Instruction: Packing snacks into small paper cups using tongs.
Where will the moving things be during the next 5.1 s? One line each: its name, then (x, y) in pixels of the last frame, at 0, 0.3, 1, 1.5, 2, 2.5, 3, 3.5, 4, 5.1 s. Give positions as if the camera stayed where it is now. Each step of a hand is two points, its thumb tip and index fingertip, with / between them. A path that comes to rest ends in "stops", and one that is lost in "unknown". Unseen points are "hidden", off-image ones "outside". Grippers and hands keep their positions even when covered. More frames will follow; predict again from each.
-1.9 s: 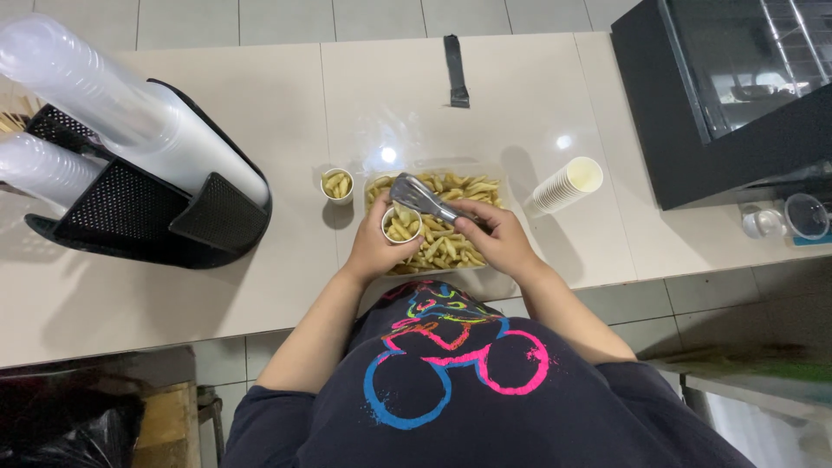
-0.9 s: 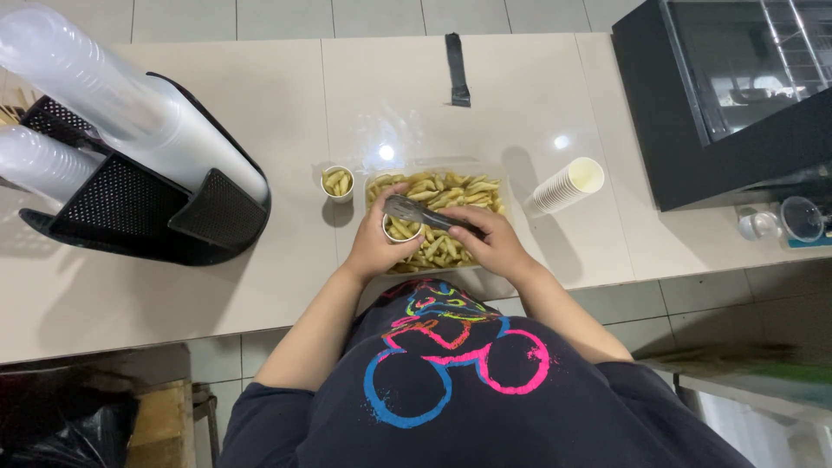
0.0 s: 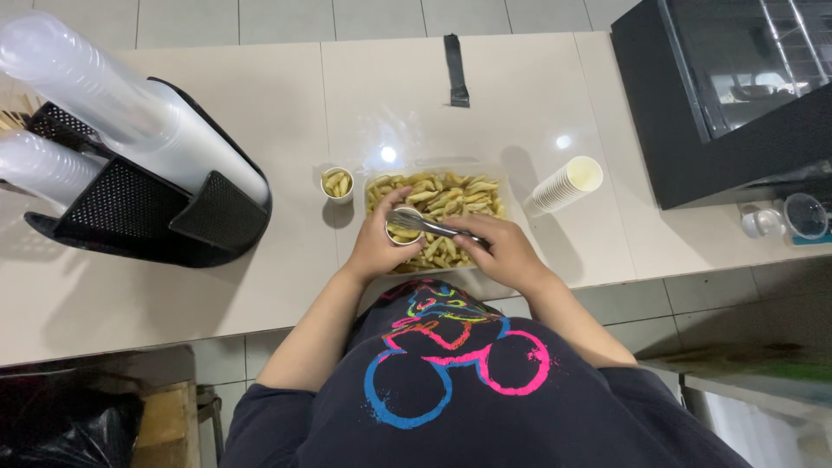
metal tongs: (435, 227) (437, 232) (473, 194) (452, 205) (452, 208) (462, 218) (469, 262) (425, 256) (432, 225) (468, 213)
small white paper cup: (404, 227) (403, 226) (393, 219) (392, 220) (393, 220) (391, 218) (386, 217) stops
left hand: (422, 243)/(408, 190) (422, 242)/(406, 189) (415, 229)/(399, 199) (414, 230)/(399, 202) (416, 231)/(401, 202) (414, 229)/(398, 199) (408, 222)/(386, 197) stops
right hand: (455, 241)/(445, 222) (460, 245)/(450, 227) (486, 209)/(486, 194) (467, 219)/(465, 206) (482, 226)/(477, 207) (490, 232)/(484, 214) (491, 263)/(484, 252) (441, 265)/(433, 251) (452, 247)/(449, 231) (481, 233)/(480, 217)

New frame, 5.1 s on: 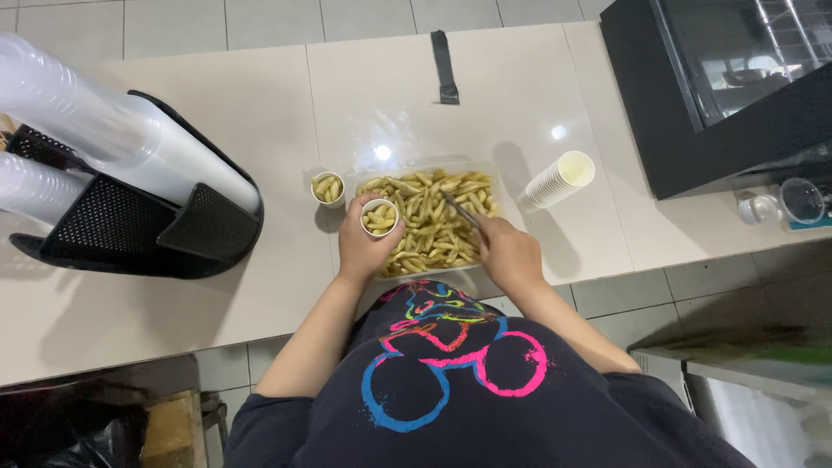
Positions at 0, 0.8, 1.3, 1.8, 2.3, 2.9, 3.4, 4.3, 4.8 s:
metal tongs: (464, 213) (472, 191) (458, 213) (449, 226) (436, 215) (446, 218) (433, 213) (456, 210) (459, 204)
right hand: (478, 233)/(477, 217) (487, 210)/(487, 196) (476, 227)/(476, 212) (469, 240)/(466, 229) (459, 233)/(454, 215) (468, 238)/(465, 220) (456, 233)/(448, 221) (476, 232)/(471, 215) (470, 226)/(476, 202)

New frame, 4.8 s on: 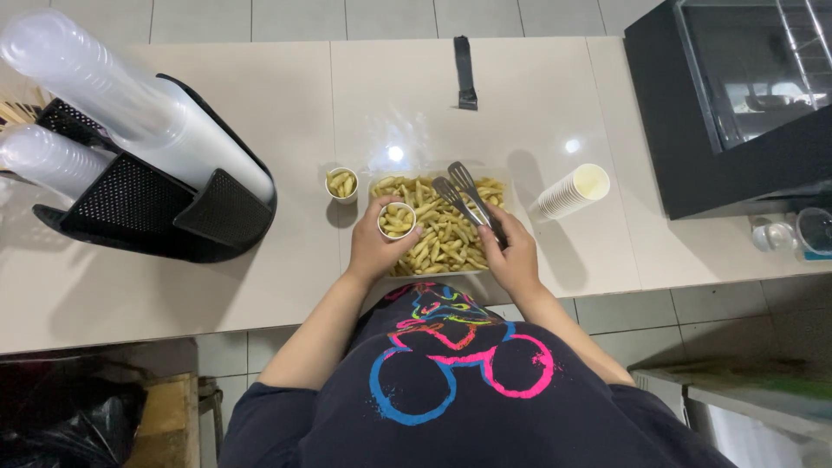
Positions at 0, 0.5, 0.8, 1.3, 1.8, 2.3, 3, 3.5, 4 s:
metal tongs: (472, 205) (472, 206) (468, 205) (460, 207) (455, 210) stops
small white paper cup: (397, 221) (400, 227) (400, 227) (398, 226) (397, 227) (397, 226) (400, 226) (398, 226) (338, 229)
left hand: (419, 230)/(399, 203) (423, 234)/(402, 207) (423, 234)/(402, 207) (420, 233)/(400, 208) (419, 235)/(399, 209) (419, 232)/(398, 207) (422, 234)/(400, 208) (420, 235)/(400, 207) (363, 231)/(335, 211)
right hand: (482, 228)/(489, 205) (483, 228)/(492, 207) (478, 226)/(486, 204) (473, 232)/(481, 209) (470, 236)/(477, 212) (471, 234)/(479, 210) (472, 231)/(482, 208) (471, 235)/(481, 213) (467, 237)/(476, 212)

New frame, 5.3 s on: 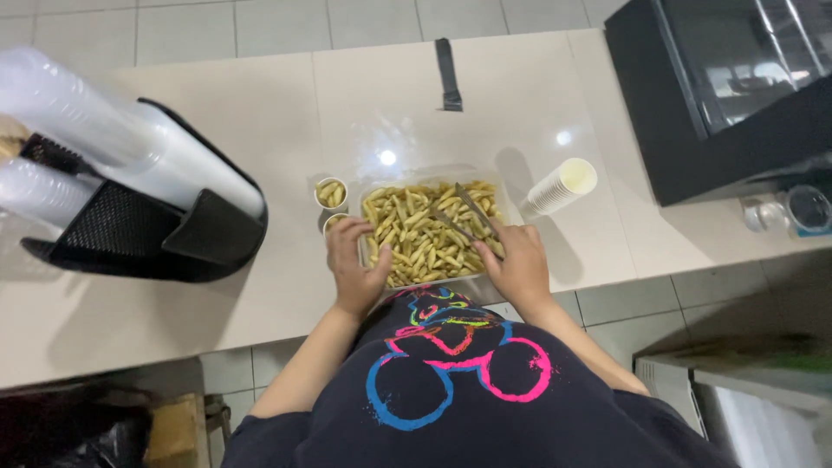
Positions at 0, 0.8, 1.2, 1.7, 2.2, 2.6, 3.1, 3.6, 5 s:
metal tongs: (471, 220) (516, 233) (516, 233) (516, 233) (516, 233) (516, 233) (516, 233) (516, 233) (485, 263)
stack of white paper cups: (562, 187) (569, 177) (532, 207) (522, 229) (525, 233) (525, 241) (561, 206) (566, 189) (560, 189)
small white paper cup: hidden hidden hidden (492, 221) (495, 222) (494, 238) (485, 229) (494, 240) (399, 230)
left hand: (385, 246)/(370, 229) (476, 245)/(476, 225) (479, 242)/(480, 222) (491, 245)/(493, 235) (485, 243)/(486, 228) (497, 268)/(505, 215) (493, 253)/(486, 209) (500, 264)/(499, 222) (417, 244)/(392, 215)
right hand: (477, 245)/(491, 220) (529, 195)/(584, 172) (526, 230)/(546, 187) (519, 257)/(526, 210) (516, 259)/(526, 212) (515, 259)/(526, 217) (530, 222)/(570, 192) (534, 210)/(586, 183) (517, 265)/(489, 251)

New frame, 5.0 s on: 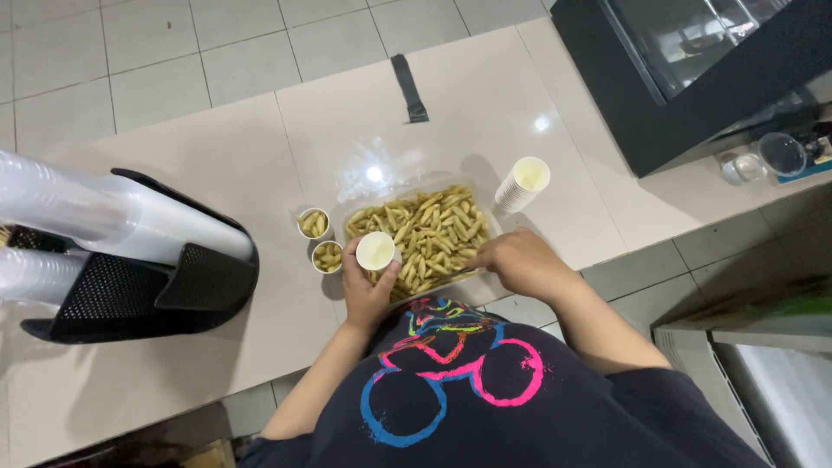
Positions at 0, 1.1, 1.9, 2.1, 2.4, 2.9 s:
metal tongs: (458, 272) (458, 252) (422, 265) (427, 248) (451, 226) (410, 281)
small white paper cup: (376, 252) (366, 254) (360, 251) (361, 251) (359, 241) (351, 236)
left hand: (395, 264)/(367, 239) (386, 264)/(355, 242) (382, 257)/(350, 239) (383, 259)/(350, 239) (379, 249)/(347, 229) (372, 242)/(337, 218)
right hand: (495, 266)/(465, 258) (495, 254)/(468, 239) (458, 286)/(434, 261) (465, 270)/(443, 246) (487, 245)/(469, 227) (436, 282)/(416, 275)

